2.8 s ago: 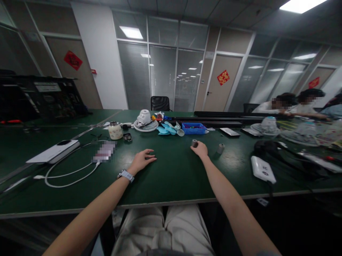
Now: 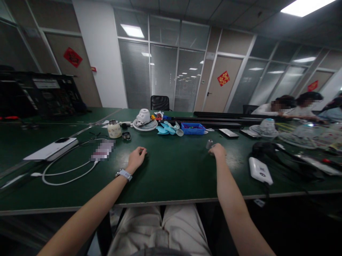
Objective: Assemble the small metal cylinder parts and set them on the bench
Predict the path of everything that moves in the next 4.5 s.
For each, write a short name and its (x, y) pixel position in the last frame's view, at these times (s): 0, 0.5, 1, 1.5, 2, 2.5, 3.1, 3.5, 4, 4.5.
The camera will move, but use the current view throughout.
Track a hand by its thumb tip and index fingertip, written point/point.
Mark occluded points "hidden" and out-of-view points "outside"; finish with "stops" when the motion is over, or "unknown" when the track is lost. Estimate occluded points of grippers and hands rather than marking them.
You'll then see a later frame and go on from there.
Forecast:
small metal cylinder: hidden (161, 156) (159, 156) (161, 155) (161, 155) (180, 146) (217, 148) stops
tiny dark screw: hidden hidden hidden hidden hidden (150, 156) (150, 156) (150, 156) (160, 150) (204, 138)
left hand: (146, 149)/(146, 150) (159, 153)/(157, 148) (154, 149)/(151, 143) (150, 157)/(155, 154) (151, 158)/(154, 157) (147, 152)/(148, 151) (146, 153)/(146, 149) (143, 152)/(143, 149) stops
right hand: (209, 152)/(212, 147) (157, 161)/(160, 145) (155, 162)/(159, 146) (158, 162)/(161, 147) (158, 162)/(160, 149) (176, 150)/(178, 144) (214, 150)/(222, 146) (167, 154)/(165, 146) (163, 152)/(161, 148) (207, 141)/(206, 138)

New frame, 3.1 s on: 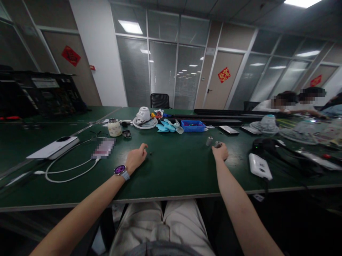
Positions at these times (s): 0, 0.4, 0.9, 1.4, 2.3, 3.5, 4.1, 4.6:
small metal cylinder: (217, 145) (217, 145) (217, 145) (217, 145) (217, 145) (225, 152) (219, 145) (213, 140)
tiny dark screw: (151, 154) (151, 154) (161, 148) (204, 135) hidden hidden hidden hidden
right hand: (214, 147)/(222, 143) (168, 151)/(165, 143) (163, 149)/(161, 146) (207, 137)/(206, 135) (220, 147)/(222, 144) (219, 154)/(224, 150) (211, 146)/(218, 143) (208, 141)/(212, 138)

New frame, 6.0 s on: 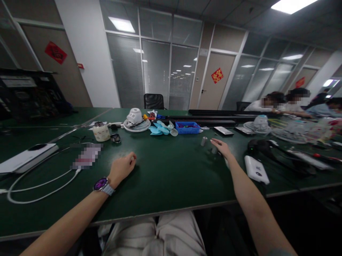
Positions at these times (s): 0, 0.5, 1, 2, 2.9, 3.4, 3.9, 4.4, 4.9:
small metal cylinder: (214, 149) (215, 146) (215, 148) (215, 148) (210, 149) (156, 156) stops
left hand: (135, 160)/(135, 159) (134, 160)/(134, 159) (134, 160)/(135, 159) (134, 160)/(134, 160) (135, 160)/(135, 159) (152, 155)/(154, 149) (154, 150)/(156, 144) (143, 157)/(143, 147) (130, 153)/(134, 154)

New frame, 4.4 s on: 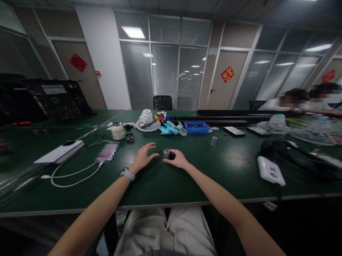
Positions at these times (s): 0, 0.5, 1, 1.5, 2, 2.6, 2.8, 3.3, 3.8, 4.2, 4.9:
small metal cylinder: (167, 154) (166, 154) (167, 154) (166, 154) (171, 152) (220, 145) stops
tiny dark screw: hidden (156, 158) (156, 158) (156, 158) (156, 158) (156, 158) (156, 158) (156, 158) (215, 136) (213, 136) hidden
left hand: (156, 153)/(155, 145) (144, 150)/(147, 151) (146, 151)/(148, 153) stops
right hand: (164, 161)/(166, 151) (166, 160)/(168, 154) (162, 160)/(168, 155) (162, 160)/(168, 155) (168, 158)/(173, 154) (216, 145)/(229, 141) (188, 146)/(190, 140) (158, 156)/(159, 156) (217, 134)/(219, 136) (215, 135)/(217, 136) (214, 135)/(216, 136)

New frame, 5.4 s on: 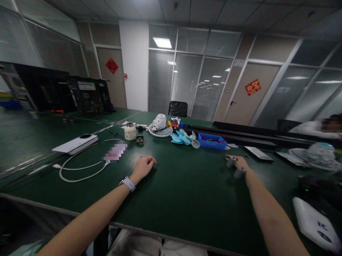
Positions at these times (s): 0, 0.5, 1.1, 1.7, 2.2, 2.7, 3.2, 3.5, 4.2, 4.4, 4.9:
small metal cylinder: (239, 173) (239, 173) (239, 173) (239, 173) (240, 171) (185, 169) (177, 169) (177, 168) (179, 171) stops
left hand: (153, 161)/(156, 164) (154, 161)/(157, 164) (154, 162)/(156, 164) (154, 161)/(156, 164) (154, 162)/(156, 164) (156, 163)/(159, 165) (155, 164)/(159, 166) (157, 164)/(160, 167) (181, 164)/(180, 163) stops
right hand: (233, 159)/(230, 156) (236, 163)/(235, 162) (240, 163)/(242, 161) (242, 165)/(244, 162) (234, 173)/(239, 166) (179, 173)/(183, 166) (172, 173)/(177, 168) (173, 173)/(179, 170) stops

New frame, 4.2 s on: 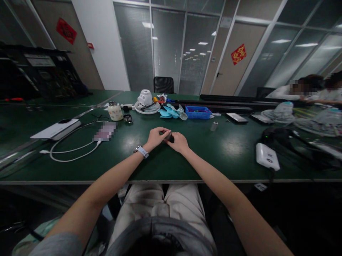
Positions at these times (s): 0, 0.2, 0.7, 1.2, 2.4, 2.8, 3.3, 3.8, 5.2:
small metal cylinder: (169, 137) (169, 138) (168, 138) (168, 136) (169, 136) (188, 133) (224, 133) stops
left hand: (170, 132)/(170, 132) (170, 131)/(169, 132) (169, 131)/(169, 132) (159, 135)/(158, 135) (152, 133)/(153, 131) stops
right hand: (164, 140)/(170, 138) (164, 140)/(170, 139) (165, 140)/(170, 139) (164, 140)/(171, 140) (164, 141)/(170, 137) (184, 135)/(188, 135) (220, 133)/(225, 133) (160, 142)/(162, 136) (228, 130)/(228, 129)

